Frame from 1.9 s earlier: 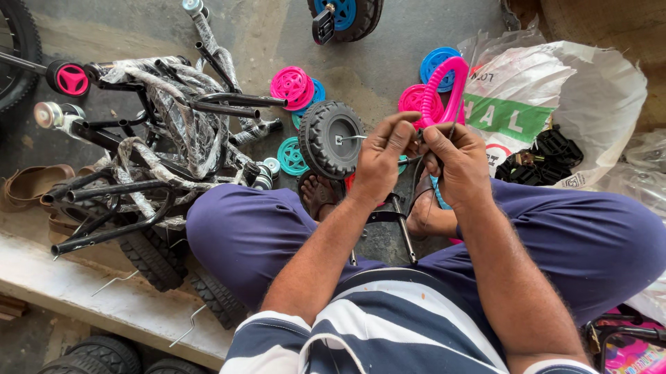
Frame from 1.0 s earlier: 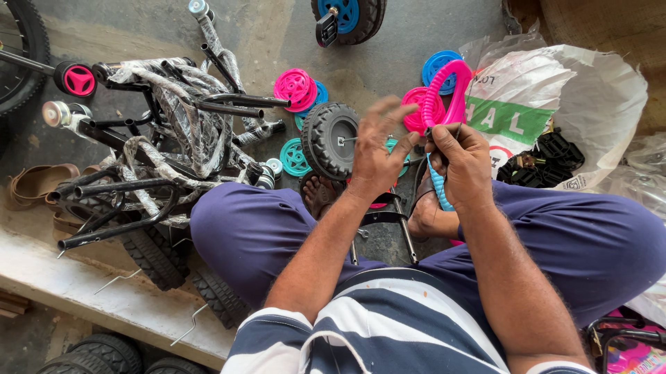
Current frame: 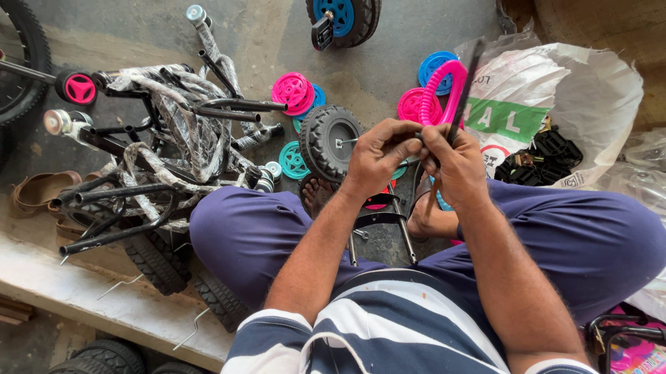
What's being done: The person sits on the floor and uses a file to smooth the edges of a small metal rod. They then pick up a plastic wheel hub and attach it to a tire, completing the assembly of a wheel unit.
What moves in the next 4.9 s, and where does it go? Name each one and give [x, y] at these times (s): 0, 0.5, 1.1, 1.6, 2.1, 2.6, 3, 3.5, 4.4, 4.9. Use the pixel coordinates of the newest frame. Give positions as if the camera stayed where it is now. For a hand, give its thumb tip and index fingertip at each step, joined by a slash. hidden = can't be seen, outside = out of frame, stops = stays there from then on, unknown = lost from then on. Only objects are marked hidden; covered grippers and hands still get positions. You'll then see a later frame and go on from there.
black and orange hacksaw blade: [453, 133] [436, 139] [423, 147] [422, 151] [419, 154] [417, 168] [402, 181] [401, 188] [394, 177] [400, 192]
small black tube piece: [419, 135] [397, 117] [403, 128] [402, 122] [402, 125] [398, 130] hidden hidden hidden [371, 136]
left hand: [414, 145]/[418, 128] [389, 125]/[399, 108] [391, 129]/[400, 116] [389, 129]/[394, 114] [391, 129]/[396, 121] [394, 131]/[394, 131] [380, 124]/[378, 126] [380, 125]/[378, 126] [373, 126]/[371, 129] [362, 116]/[364, 115]
right hand: [432, 131]/[424, 139] [429, 141]/[426, 127] [414, 152]/[425, 117] [416, 157]/[430, 117] [413, 154]/[423, 112] [410, 156]/[415, 118] [394, 152]/[398, 112] [393, 157]/[397, 120] [385, 164]/[390, 133] [391, 181]/[391, 145]

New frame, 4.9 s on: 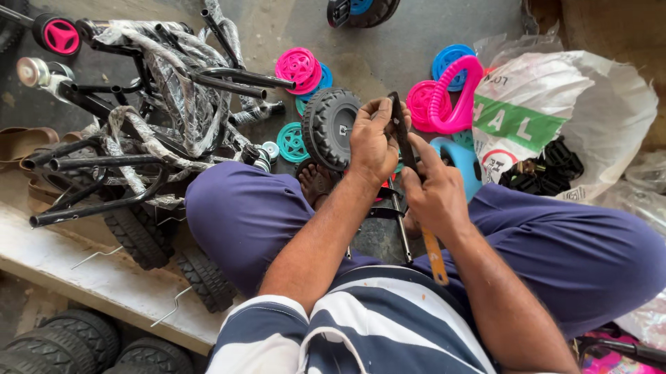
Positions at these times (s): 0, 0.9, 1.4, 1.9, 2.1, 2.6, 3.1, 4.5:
black and orange hacksaw blade: [416, 187] [574, 130] [584, 107] [580, 104] [578, 110] [576, 93] [512, 131] [451, 155]
small black tube piece: [389, 125] hidden hidden hidden hidden hidden [434, 108] [435, 107]
left hand: [384, 103]/[385, 102] [426, 146]/[418, 150] [405, 132]/[400, 117] [393, 130]/[387, 121] [390, 133]/[385, 122] [423, 144]/[421, 145] [430, 119]/[439, 93] [420, 108]/[425, 95]
right hand: [408, 175]/[413, 138] [566, 118]/[585, 86] [570, 105]/[587, 73] [562, 102]/[582, 71] [562, 107]/[581, 74] [564, 85]/[579, 51] [503, 132]/[504, 103] [442, 156]/[471, 115]

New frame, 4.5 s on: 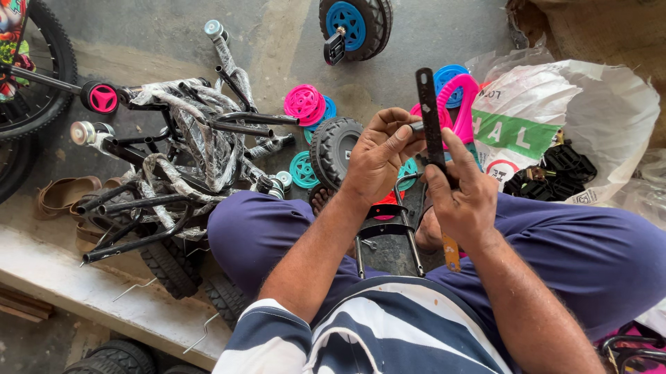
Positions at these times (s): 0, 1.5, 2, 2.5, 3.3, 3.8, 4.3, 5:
black and orange hacksaw blade: [438, 169] [436, 169] [434, 169] [424, 171] [430, 173] [416, 182] [434, 182] [431, 184]
small black tube piece: [416, 127] [417, 128] [417, 129] hidden hidden [391, 127] [399, 120] [406, 121]
left hand: [402, 130]/[406, 117] [406, 131]/[414, 120] [407, 132]/[414, 122] [401, 128]/[403, 120] [402, 134]/[404, 130] [383, 126]/[384, 122] [383, 123]/[390, 115] [392, 129]/[399, 114]
right hand: [431, 171]/[450, 130] [428, 166]/[443, 129] [428, 166]/[442, 130] [418, 169]/[428, 133] [424, 159]/[433, 123] [408, 177]/[414, 141] [427, 177]/[440, 136] [424, 177]/[434, 137]

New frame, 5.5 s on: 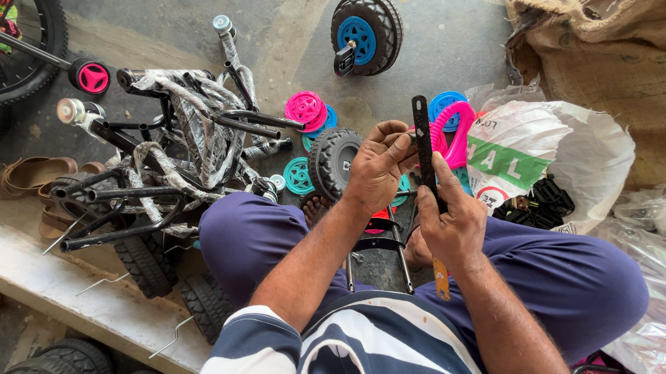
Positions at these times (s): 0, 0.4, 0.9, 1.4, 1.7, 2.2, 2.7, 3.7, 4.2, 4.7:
black and orange hacksaw blade: [430, 197] [430, 198] [428, 198] [426, 198] [434, 185] [438, 195] [423, 198] [406, 206] [410, 202] [404, 201]
left hand: [400, 138]/[403, 127] [400, 138]/[407, 126] [400, 136]/[406, 124] [400, 139]/[409, 128] [412, 147]/[420, 141] [413, 146]/[417, 141] [404, 140]/[408, 132] [398, 142]/[402, 138] [396, 136]/[396, 130] [396, 137]/[397, 134]
right hand: [423, 191]/[439, 153] [423, 192]/[440, 154] [422, 193]/[438, 157] [420, 192]/[433, 158] [424, 179]/[436, 148] [424, 177]/[432, 146] [421, 184]/[432, 153] [408, 175]/[414, 144] [409, 184]/[418, 153] [405, 175]/[413, 147]

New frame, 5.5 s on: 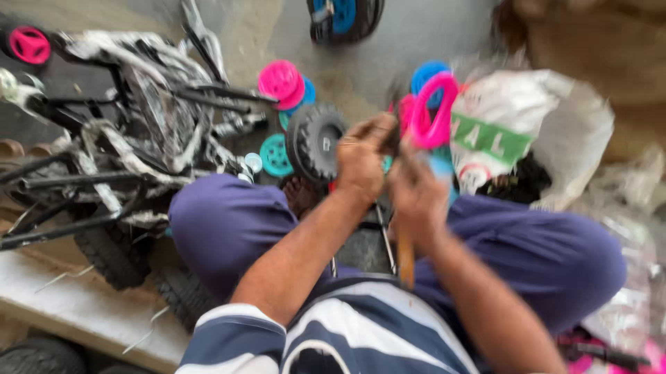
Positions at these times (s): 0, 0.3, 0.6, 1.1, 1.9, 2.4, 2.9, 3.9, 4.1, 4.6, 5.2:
black and orange hacksaw blade: [403, 187] [393, 197] [399, 193] [403, 194] [401, 204] [450, 181] [445, 174] [457, 164] [454, 163] [455, 160] [466, 163]
small black tube piece: hidden hidden hidden hidden hidden [381, 108] [426, 155] [434, 155] [433, 159] [430, 153] [434, 145]
left hand: [393, 120]/[395, 116] [390, 116]/[392, 113] [389, 116]/[391, 113] [396, 114]/[398, 111] [393, 121]/[395, 119] [364, 108]/[371, 100] [417, 150]/[430, 145] [433, 164]/[435, 147] [436, 169]/[439, 151] [428, 160]/[434, 149] [427, 156]/[434, 134]
right hand: [400, 158]/[404, 135] [401, 166]/[408, 134] [412, 148]/[423, 116] [404, 163]/[415, 127] [413, 156]/[423, 125] [437, 189]/[445, 180] [441, 155]/[433, 157] [444, 151]/[438, 154] [443, 153]/[434, 157] [440, 151]/[434, 155] [438, 159]/[439, 148]

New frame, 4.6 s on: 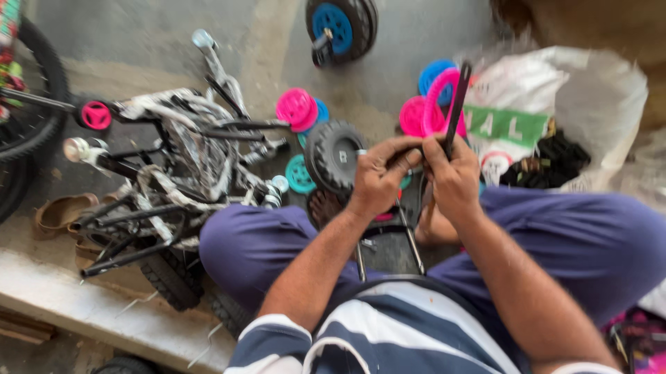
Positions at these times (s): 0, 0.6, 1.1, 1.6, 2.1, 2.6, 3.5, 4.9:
black and orange hacksaw blade: [447, 151] [453, 151] [451, 154] [433, 167] [439, 158] [424, 172] [430, 174] [412, 189]
small black tube piece: [420, 149] [418, 140] [413, 147] [405, 146] [397, 141] [399, 140] [402, 139] [386, 138]
left hand: [417, 156]/[422, 144] [413, 152]/[415, 130] [416, 160]/[416, 136] [402, 156]/[404, 135] [392, 149]/[398, 131] [394, 149]/[401, 130] [390, 145]/[401, 136] [379, 137]/[390, 130]
right hand: [430, 144]/[427, 150] [424, 153]/[425, 142] [442, 147]/[427, 146] [425, 163]/[426, 139] [430, 161]/[441, 126] [417, 172]/[422, 135] [419, 171]/[429, 131] [406, 166]/[403, 134]

